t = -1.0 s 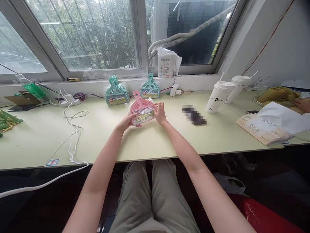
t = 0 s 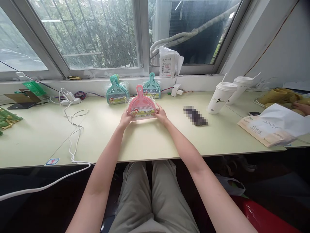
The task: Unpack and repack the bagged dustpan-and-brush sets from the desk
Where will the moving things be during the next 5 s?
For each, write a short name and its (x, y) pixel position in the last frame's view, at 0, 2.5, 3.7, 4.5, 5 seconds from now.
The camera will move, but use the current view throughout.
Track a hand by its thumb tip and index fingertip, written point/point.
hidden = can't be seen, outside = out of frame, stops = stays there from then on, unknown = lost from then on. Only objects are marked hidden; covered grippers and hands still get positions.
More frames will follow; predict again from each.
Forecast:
bagged pink dustpan-and-brush set: (142, 106) (115, 93) stops
teal dustpan: (152, 88) (152, 88) (139, 104) (145, 107) (148, 108)
teal hand brush with blue bristles: (152, 87) (152, 87) (138, 103) (143, 106) (146, 107)
clear plastic bag: (152, 88) (152, 88) (139, 104) (142, 106) (123, 110)
colourful paper label: (153, 95) (153, 95) (142, 110) (148, 110) (152, 108)
right hand: (151, 114)/(153, 106) (160, 93)/(160, 93) (150, 113)/(148, 110) (150, 111)/(155, 108) (153, 110)/(155, 107)

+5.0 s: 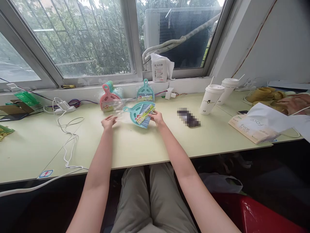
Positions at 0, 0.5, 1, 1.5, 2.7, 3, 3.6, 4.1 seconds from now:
teal dustpan: (141, 113) (140, 111) (132, 114) (147, 116) (134, 124) (150, 125) (147, 126) (147, 127)
teal hand brush with blue bristles: (140, 113) (139, 110) (131, 113) (143, 116) (157, 123) (150, 125) (147, 126) (147, 127)
clear plastic bag: (118, 116) (97, 121) stops
colourful paper label: (145, 113) (144, 113) (166, 115) stops
right hand: (147, 115)/(150, 111) (146, 113)/(148, 111) (160, 111)/(155, 112) (144, 110)/(145, 112) (151, 118)/(153, 117) (142, 122)/(144, 121) stops

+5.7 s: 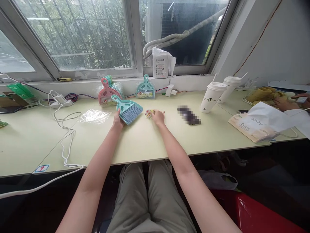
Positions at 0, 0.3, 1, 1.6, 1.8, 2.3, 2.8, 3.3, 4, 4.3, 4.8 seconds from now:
teal dustpan: (129, 110) (138, 108) (137, 108) (141, 108) (143, 109) (139, 114) (137, 116) (139, 112) (141, 103) (140, 103) (137, 104)
teal hand brush with blue bristles: (128, 109) (136, 107) (136, 107) (140, 107) (141, 108) (138, 113) (135, 116) (138, 111) (140, 102) (139, 102) (135, 102)
clear plastic bag: (95, 116) (95, 116) (95, 116) (94, 118) (109, 116) (112, 117) (114, 111) (124, 103) (127, 97) stops
colourful paper label: (151, 113) (140, 113) (140, 113) (144, 110) (146, 110) (144, 113) (141, 116) (141, 113) (143, 107) (143, 107) (141, 108)
left hand: (120, 108)/(123, 108) (131, 108)/(132, 107) (134, 114)/(132, 108) (116, 116)/(116, 116) (116, 113)/(116, 116) (126, 120)/(126, 118) (121, 117)/(126, 111) (130, 114)/(135, 107) (134, 107)/(138, 107) (133, 108)/(136, 107) (123, 103)/(131, 102)
right hand: (151, 111)/(151, 111) (139, 110)/(141, 105) unknown

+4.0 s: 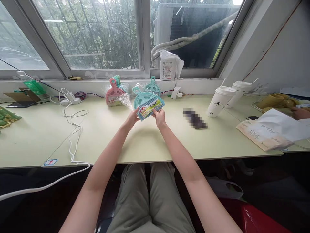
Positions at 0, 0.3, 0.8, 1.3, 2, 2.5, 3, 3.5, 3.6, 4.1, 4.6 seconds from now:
clear plastic bag: (135, 97) (135, 96) (133, 97) (139, 96) (142, 96) (139, 95) (142, 95) (143, 96) (143, 97) (144, 100) (145, 101)
left hand: (141, 108)/(144, 108) (140, 108)/(142, 107) (131, 103)/(138, 102) (143, 110)/(142, 104) (141, 109)/(133, 101) (137, 107)/(129, 100) (141, 108)/(133, 99) (142, 108)/(132, 100) (142, 108)/(133, 100) (140, 108)/(139, 104) (141, 109)/(139, 105)

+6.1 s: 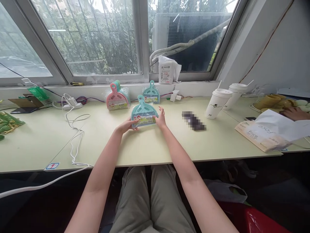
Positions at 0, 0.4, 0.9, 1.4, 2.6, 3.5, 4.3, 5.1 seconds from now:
teal dustpan: (144, 113) (147, 110) (137, 111) (121, 105) (116, 100) stops
teal hand brush with blue bristles: (144, 112) (148, 109) (137, 109) (120, 104) (116, 99) stops
clear plastic bag: (144, 113) (147, 110) (137, 111) (121, 105) (116, 100) stops
colourful paper label: (144, 120) (148, 116) (138, 117) (123, 112) (116, 106) stops
teal dustpan: (152, 94) (152, 94) (152, 94) (152, 94) (152, 94) (139, 105) (141, 109) (146, 111)
teal hand brush with blue bristles: (152, 93) (152, 93) (152, 93) (152, 93) (152, 93) (139, 103) (140, 107) (145, 110)
clear plastic bag: (152, 94) (152, 94) (152, 94) (152, 94) (152, 94) (139, 104) (141, 108) (145, 109)
colourful paper label: (152, 100) (152, 100) (152, 100) (152, 100) (152, 100) (139, 112) (141, 115) (150, 114)
left hand: (139, 120)/(140, 118) (141, 123)/(135, 107) (130, 116)/(129, 115) (115, 114)/(115, 113) (108, 104)/(98, 101) (122, 103)/(124, 104) (136, 113)/(134, 111) (136, 112)/(137, 111)
right hand: (153, 117)/(155, 109) (157, 115)/(160, 110) (145, 118)/(149, 108) (135, 111)/(131, 102) (155, 97)/(160, 95) (149, 110)/(148, 109) (145, 115)/(144, 113) (151, 112)/(155, 110)

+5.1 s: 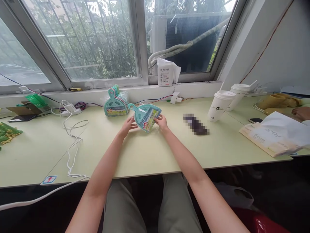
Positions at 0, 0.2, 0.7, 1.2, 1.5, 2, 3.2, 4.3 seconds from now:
teal dustpan: (146, 116) (145, 120) (149, 115) (141, 123) (145, 122) (152, 122) (156, 131) (157, 124)
teal hand brush with blue bristles: (145, 116) (143, 119) (147, 115) (141, 123) (144, 121) (147, 121) (158, 127) (155, 123)
clear plastic bag: (145, 115) (137, 118) (108, 128) stops
colourful paper label: (151, 120) (150, 120) (153, 118) (169, 117) (171, 115) stops
left hand: (136, 118)/(137, 116) (126, 118)/(128, 118) (117, 114)/(118, 113) (132, 117)/(135, 119) (139, 116)/(141, 116) (141, 115)/(144, 113) (144, 125)/(143, 128) (148, 121)/(149, 117)
right hand: (152, 117)/(155, 114) (151, 118)/(154, 113) (156, 117)/(157, 114) (168, 113)/(163, 118) (149, 118)/(150, 118) (151, 113)/(150, 115) (153, 124)/(154, 124) (152, 117)/(153, 116)

